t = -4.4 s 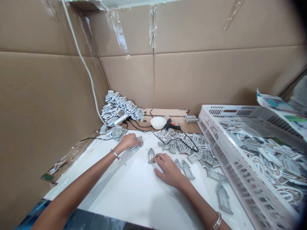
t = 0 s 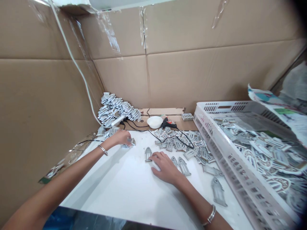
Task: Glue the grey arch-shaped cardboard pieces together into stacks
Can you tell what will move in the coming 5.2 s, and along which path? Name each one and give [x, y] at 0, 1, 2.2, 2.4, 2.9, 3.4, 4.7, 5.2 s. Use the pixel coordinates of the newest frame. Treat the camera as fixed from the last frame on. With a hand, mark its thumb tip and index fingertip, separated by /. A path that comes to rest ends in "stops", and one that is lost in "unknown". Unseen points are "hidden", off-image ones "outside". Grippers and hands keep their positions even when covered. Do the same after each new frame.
stack of grey arch cardboard pieces: [129, 143] [129, 143] [129, 143] [130, 143] [143, 155] hidden [178, 117] [178, 117]
left hand: [131, 145]/[129, 142] [131, 144]/[129, 142] [131, 146]/[128, 143] [130, 146]/[129, 143] [141, 158]/[141, 153] [150, 163]/[153, 158] [139, 124]/[142, 122] [143, 124]/[146, 122]
right hand: [154, 168]/[149, 160] [154, 168]/[149, 161] [155, 168]/[149, 160] [155, 167]/[148, 161] [152, 157]/[152, 150] [149, 161]/[153, 151] [178, 117]/[181, 115] [177, 117]/[178, 115]

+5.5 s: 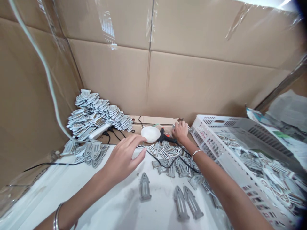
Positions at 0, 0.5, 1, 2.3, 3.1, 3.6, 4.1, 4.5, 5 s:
left hand: [144, 148]/[147, 143] [141, 145]/[143, 139] [109, 153]/[111, 149] [105, 148]/[93, 148] [138, 155]/[132, 146] [118, 160]/[116, 161] [71, 156]/[71, 144] [99, 145]/[94, 143] [99, 147]/[95, 145]
right hand: [175, 129]/[175, 126] [194, 118]/[192, 116] [136, 202]/[126, 201] outside/[127, 229] [135, 229]/[127, 227] outside/[127, 228] [136, 229]/[128, 228] stops

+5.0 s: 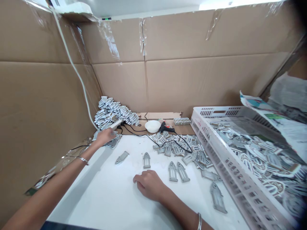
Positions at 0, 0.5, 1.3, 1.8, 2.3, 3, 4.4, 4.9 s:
grey arch cardboard piece: hidden hidden hidden hidden [115, 135] [110, 158] stops

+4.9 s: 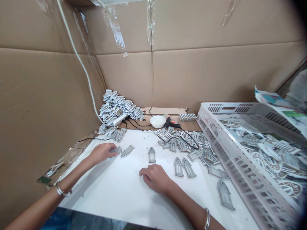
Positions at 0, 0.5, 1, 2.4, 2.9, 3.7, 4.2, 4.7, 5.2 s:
grey arch cardboard piece: [116, 150] [116, 151] [116, 151] [128, 146] [129, 146] [129, 147] [128, 147] [128, 149] [128, 150]
left hand: [117, 152]/[116, 150] [116, 153]/[115, 151] [116, 154]/[115, 151] [130, 149]/[125, 149] [130, 149]/[125, 150] [132, 150]/[124, 151] [130, 152]/[124, 150] [127, 148]/[124, 150] [123, 139]/[122, 140]

